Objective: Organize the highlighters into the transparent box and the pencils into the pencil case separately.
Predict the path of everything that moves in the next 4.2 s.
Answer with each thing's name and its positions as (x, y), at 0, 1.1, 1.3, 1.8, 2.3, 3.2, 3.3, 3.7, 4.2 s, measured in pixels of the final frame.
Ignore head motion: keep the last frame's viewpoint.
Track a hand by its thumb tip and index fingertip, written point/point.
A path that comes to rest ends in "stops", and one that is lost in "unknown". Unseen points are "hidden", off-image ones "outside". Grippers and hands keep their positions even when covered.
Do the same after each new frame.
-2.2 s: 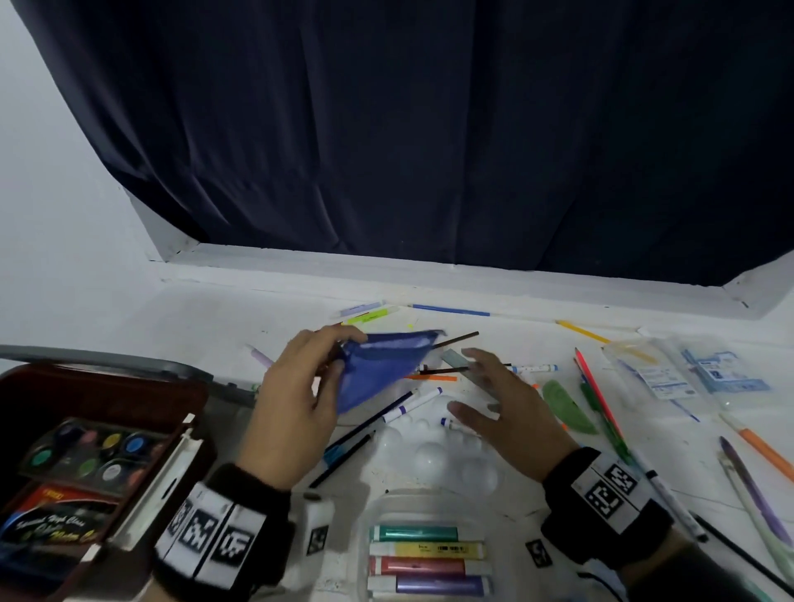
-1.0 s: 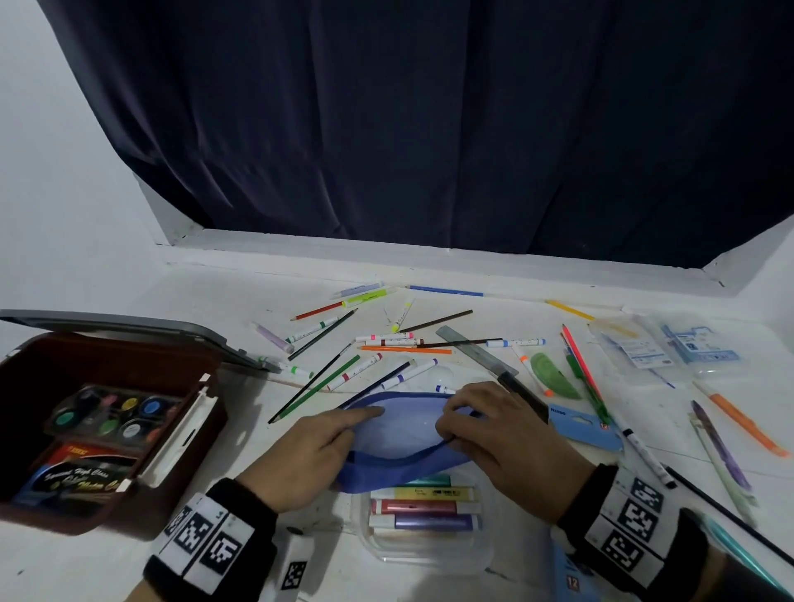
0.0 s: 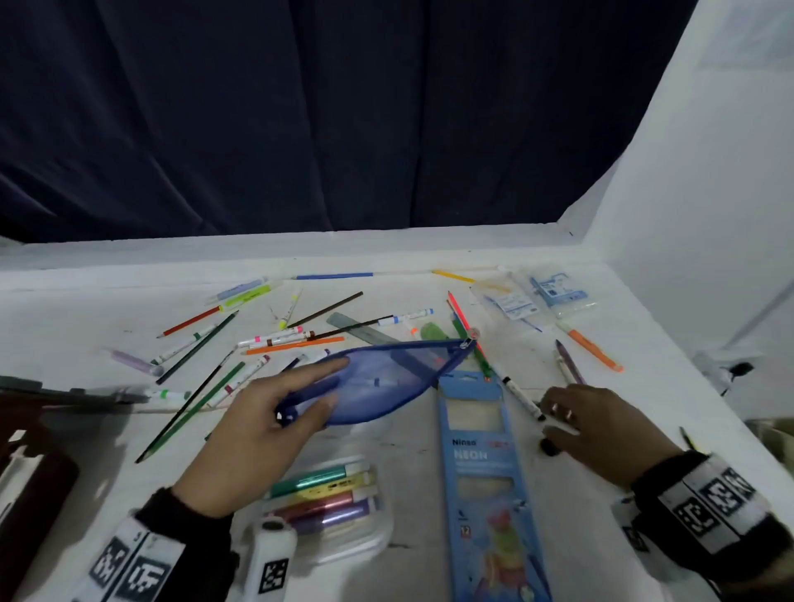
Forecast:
blue mesh pencil case: (372, 382) (486, 395) (500, 383) (484, 381) (481, 376) (477, 378) (475, 376) (472, 374) (464, 364)
teal pen: hidden (516, 387) (511, 399) (490, 383) (488, 378) (471, 395) (476, 389) (485, 377) (487, 369)
purple and pale green pens: (569, 365) (569, 365) (569, 365) (574, 366) (547, 373) (475, 387) (477, 398) (483, 382) (482, 374)
left hand: (332, 399)/(349, 361) (458, 417)/(473, 364) (473, 409)/(475, 359) (447, 410)/(453, 368) (445, 400)/(452, 361) (457, 411)/(457, 359) (450, 410)/(455, 359) (436, 403)/(436, 359) (450, 404)/(419, 355)
right hand: (541, 428)/(543, 420) (557, 378)/(515, 374) (533, 379)/(510, 377) (568, 386)/(571, 366) (552, 394)/(554, 378) (500, 382)/(478, 380) (510, 382)/(474, 384) (538, 343)/(526, 335) (549, 442)/(541, 427)

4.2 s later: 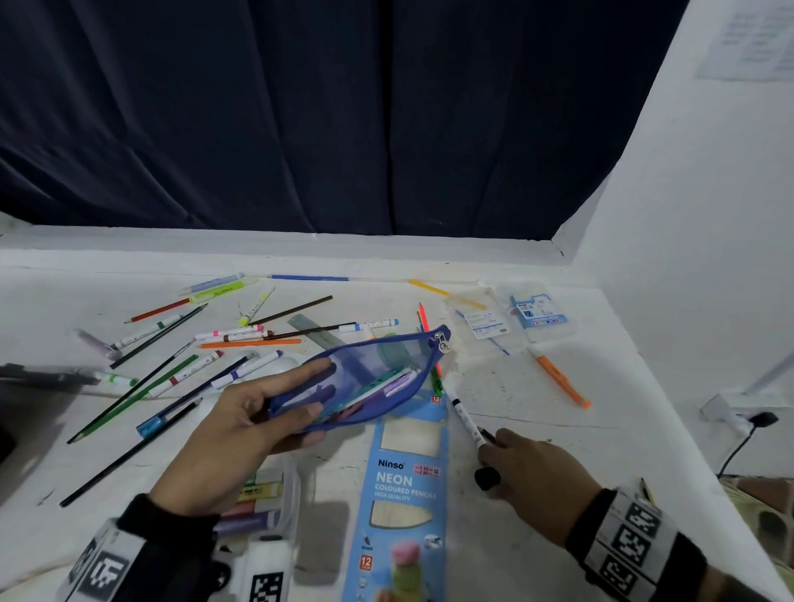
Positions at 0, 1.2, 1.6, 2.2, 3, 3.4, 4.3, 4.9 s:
blue mesh pencil case: (362, 380) (256, 367) (248, 375) (313, 386) (423, 395) (431, 393) (337, 421) (246, 437)
teal pen: (372, 389) (270, 370) (262, 381) (322, 394) hidden hidden hidden hidden
purple and pale green pens: (382, 393) (280, 367) (273, 375) (336, 392) hidden hidden hidden hidden
small black eraser: (486, 478) (263, 360) (258, 369) (322, 382) (442, 400) (448, 399) (355, 411) hidden
green protractor: (395, 354) (387, 350) (381, 348) (360, 345) (440, 419) (440, 416) hidden hidden
yellow and black pencil: (646, 492) (646, 492) (646, 492) (646, 492) (646, 492) (649, 521) (289, 355) (250, 441)
left hand: (319, 422)/(328, 365) (212, 416)/(228, 360) (200, 416)/(215, 368) (279, 424)/(293, 374) (387, 430)/(400, 373) (400, 424)/(411, 376) (315, 440)/(335, 389) (204, 482)/(234, 408)
right hand: (480, 475)/(477, 457) (391, 356)/(390, 340) (394, 353)/(397, 347) (395, 336)/(380, 337) (610, 476)/(628, 467) (631, 496)/(626, 497) (326, 359)/(301, 353) (275, 430)/(270, 427)

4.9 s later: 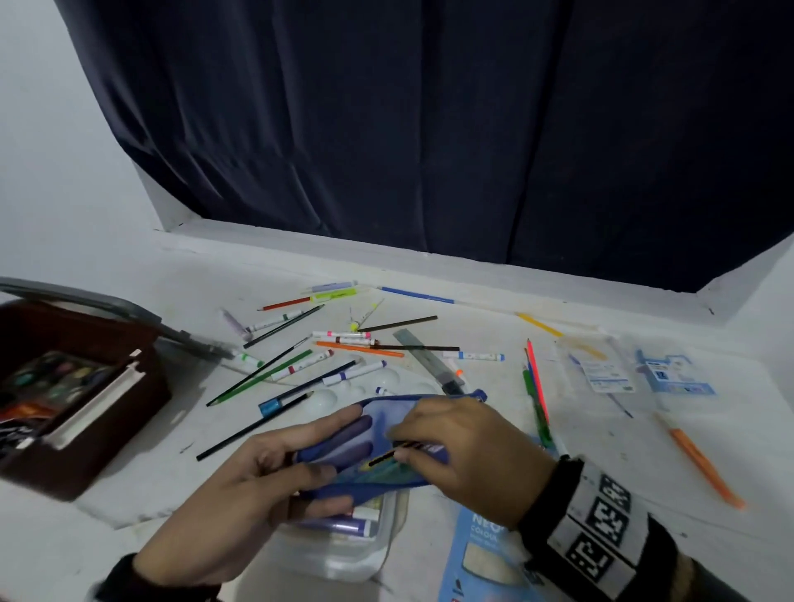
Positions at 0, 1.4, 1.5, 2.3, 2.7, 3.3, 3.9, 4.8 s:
blue mesh pencil case: (378, 447) (148, 321) (155, 323) (276, 362) (278, 357) (265, 371) (340, 394) (357, 420)
small black eraser: hidden (164, 316) (172, 318) (250, 342) (293, 355) (276, 367) (314, 388) (373, 422)
yellow and black pencil: (391, 454) (182, 323) (188, 322) (279, 351) (305, 347) (289, 359) (338, 391) (375, 426)
small blue lead case: (270, 406) hidden hidden (348, 364) (330, 329) (313, 340) (355, 365) (423, 404)
grey ruler: (424, 355) (424, 355) (424, 355) (424, 355) (424, 355) (422, 340) (352, 417) hidden
dark flat tube with pale cap: (453, 389) (453, 389) (453, 389) (453, 389) (453, 389) (453, 389) (458, 395) (465, 405)
left hand: (339, 481)/(371, 416) (79, 363)/(141, 320) (86, 364)/(148, 321) (254, 391)/(283, 344) (223, 400)/(266, 344) (216, 421)/(249, 360) (308, 437)/(333, 374) (315, 447)/(334, 391)
right hand: (396, 445)/(389, 439) (296, 398)/(287, 405) (309, 401)/(297, 403) (315, 351)/(301, 339) (434, 358)/(437, 356) (445, 342)/(444, 345) (410, 402)/(384, 395) (476, 421)/(474, 402)

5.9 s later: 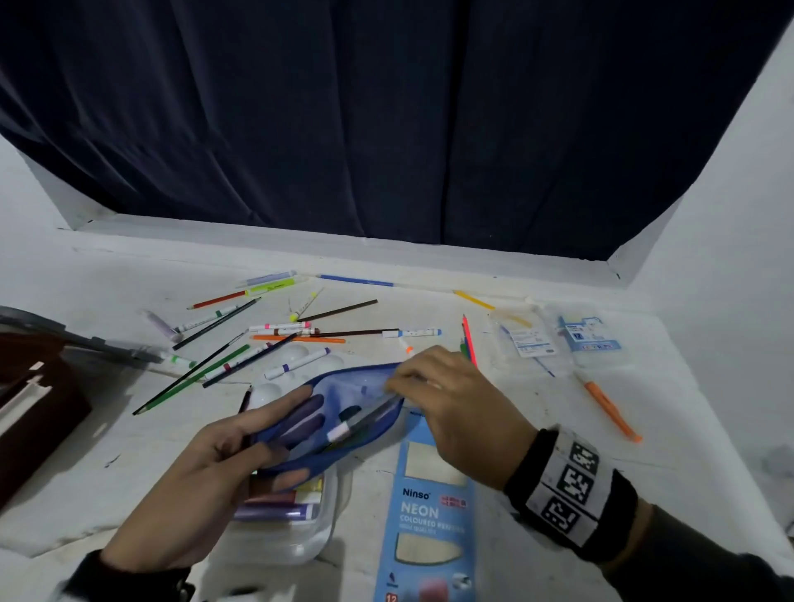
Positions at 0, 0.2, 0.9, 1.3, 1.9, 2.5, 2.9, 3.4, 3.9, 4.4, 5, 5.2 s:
blue mesh pencil case: (335, 418) (374, 429) (371, 402) (380, 393) (381, 405) (399, 433) (467, 456) (500, 461) (510, 458) (481, 453) (406, 440) (323, 406)
dark flat tube with pale cap: (363, 417) (376, 434) (367, 419) (372, 416) (388, 416) (406, 435) hidden hidden hidden hidden hidden hidden
green pen: (465, 351) (465, 351) (469, 381) (447, 368) (392, 347) (420, 437) hidden hidden hidden hidden hidden hidden
left hand: (288, 449)/(316, 396) (338, 458)/(358, 394) (305, 450)/(331, 384) (314, 457)/(334, 380) (336, 456)/(345, 387) (347, 449)/(372, 397) (392, 416)/(414, 379) (552, 442)/(515, 447) (445, 411)/(416, 433) (367, 399)/(348, 422) (356, 397)/(339, 416) (244, 355)/(239, 378)
right hand: (428, 397)/(388, 387) (420, 410)/(384, 404) (492, 388)/(460, 387) (459, 364)/(442, 364) (401, 345)/(382, 335) (480, 411)/(447, 364) (537, 445)/(546, 456) (536, 444)/(523, 441) (549, 422)/(539, 429) (550, 432)/(544, 440) (465, 420)/(467, 437) (419, 385)/(397, 387)

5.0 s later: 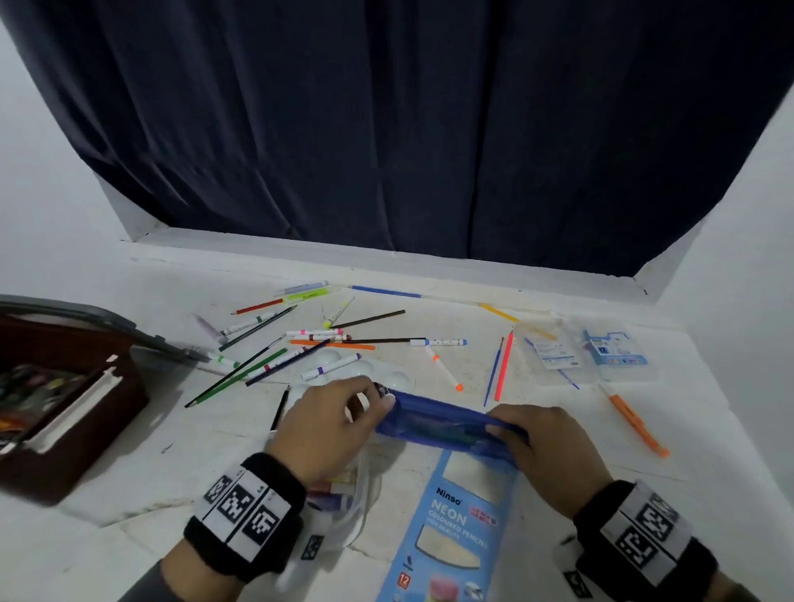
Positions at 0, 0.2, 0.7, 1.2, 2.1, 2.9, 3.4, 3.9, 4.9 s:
blue mesh pencil case: (444, 426) (402, 399) (235, 414) (176, 474) (184, 440) (141, 448) (130, 460) stops
left hand: (392, 396)/(375, 413) (297, 352)/(291, 373) (61, 383)/(67, 398) (36, 397)/(37, 404) (148, 439)/(149, 427) (175, 431)/(179, 416) (238, 358)/(243, 355) (243, 336)/(239, 336) (275, 313)/(274, 312)
right hand: (492, 424)/(494, 440) (449, 387)/(429, 388) (239, 353)/(231, 361) (134, 403)/(142, 409) (245, 377)/(247, 378) (327, 438)/(323, 443) (330, 391)/(334, 398) (339, 325)/(342, 333) (331, 285)/(329, 285)

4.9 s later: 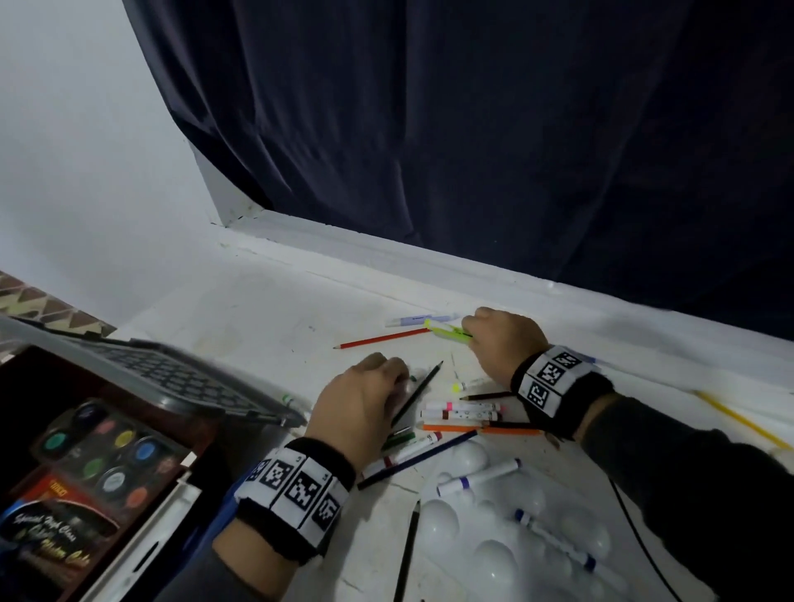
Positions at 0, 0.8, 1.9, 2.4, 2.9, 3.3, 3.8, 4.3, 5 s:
neon yellow highlighter: (450, 331) outside outside outside outside outside outside stops
pale blue highlighter: (419, 319) (419, 319) (419, 319) (419, 319) (419, 319) (419, 319) (419, 319) (437, 318) (443, 312)
left hand: (406, 385)/(404, 382) outside outside outside outside outside (384, 430)/(381, 436) (435, 326)/(428, 320) (424, 326)/(437, 314)
right hand: (475, 335)/(469, 332) outside outside outside outside outside (549, 497)/(542, 467) (558, 466)/(549, 454) (564, 473)/(559, 458)

